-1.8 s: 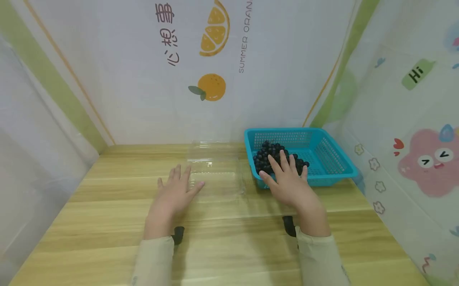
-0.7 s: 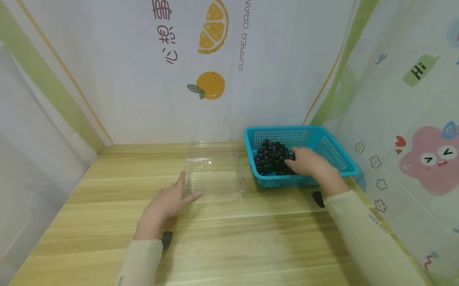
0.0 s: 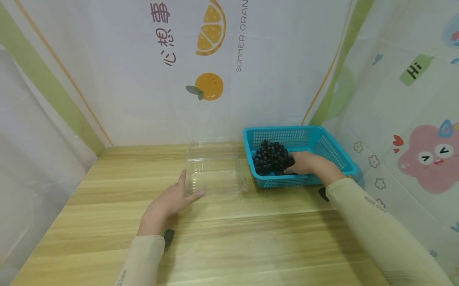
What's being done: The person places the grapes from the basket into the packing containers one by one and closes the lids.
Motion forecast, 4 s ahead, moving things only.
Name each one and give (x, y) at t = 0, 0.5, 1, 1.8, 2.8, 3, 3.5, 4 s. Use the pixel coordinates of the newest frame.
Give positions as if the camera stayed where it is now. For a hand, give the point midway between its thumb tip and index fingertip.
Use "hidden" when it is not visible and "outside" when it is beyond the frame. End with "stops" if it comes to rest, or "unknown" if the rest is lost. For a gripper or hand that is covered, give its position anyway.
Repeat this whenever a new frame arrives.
large bunch of dark grapes: (283, 161) (282, 162) (282, 162) (283, 162) (292, 158) (296, 149) (295, 137) (290, 124)
right hand: (284, 163) (280, 164) (276, 163) (270, 160) (287, 147) (290, 135) (291, 119) (287, 102)

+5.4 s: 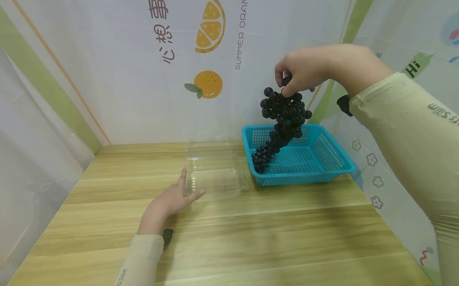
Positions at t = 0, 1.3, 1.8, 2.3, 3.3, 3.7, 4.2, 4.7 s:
large bunch of dark grapes: (286, 115) (270, 119) (261, 119) (253, 123) (234, 145) (234, 155) (231, 156) (215, 161)
right hand: (279, 91) (263, 97) (254, 96) (245, 102) (229, 128) (228, 139) (222, 145) (211, 150)

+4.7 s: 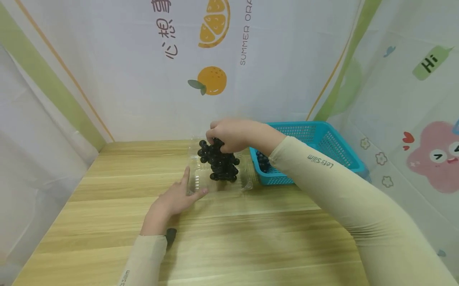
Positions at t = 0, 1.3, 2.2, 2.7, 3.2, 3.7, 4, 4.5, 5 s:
large bunch of dark grapes: (219, 160) (213, 151) (220, 155) (222, 165) (224, 173) (222, 175) stops
right hand: (215, 149) (202, 134) (212, 141) (222, 154) (228, 168) (221, 174) stops

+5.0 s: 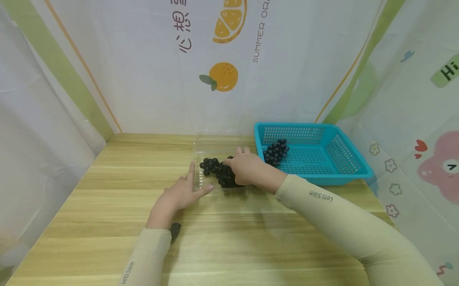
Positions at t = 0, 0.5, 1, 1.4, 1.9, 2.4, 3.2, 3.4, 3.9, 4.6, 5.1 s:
right hand: (227, 170) (218, 161) (218, 158) (233, 168) (228, 177) (205, 164) (200, 165) (200, 162) (196, 160) stops

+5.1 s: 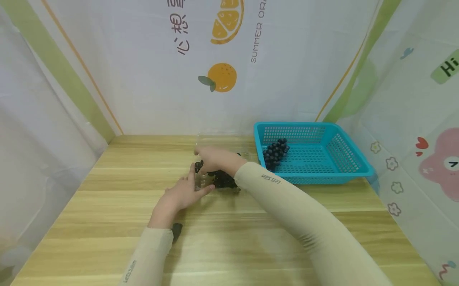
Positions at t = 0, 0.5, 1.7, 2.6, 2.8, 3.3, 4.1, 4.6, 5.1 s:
large bunch of dark grapes: (223, 174) (224, 172) (223, 169) (223, 169) (224, 168) (224, 168) (224, 168) (224, 168) (228, 166)
right hand: (194, 164) (217, 168) (218, 171) (216, 167) (218, 164) (215, 162) (217, 165) (210, 172) (201, 183)

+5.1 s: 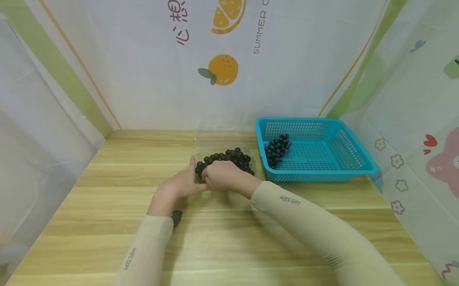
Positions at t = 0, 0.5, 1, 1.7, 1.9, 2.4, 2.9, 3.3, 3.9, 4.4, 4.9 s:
right hand: (200, 179) (202, 184) (202, 183) (205, 189) (210, 192) (215, 194) (221, 195) (218, 182) (235, 143) (262, 131) (269, 145)

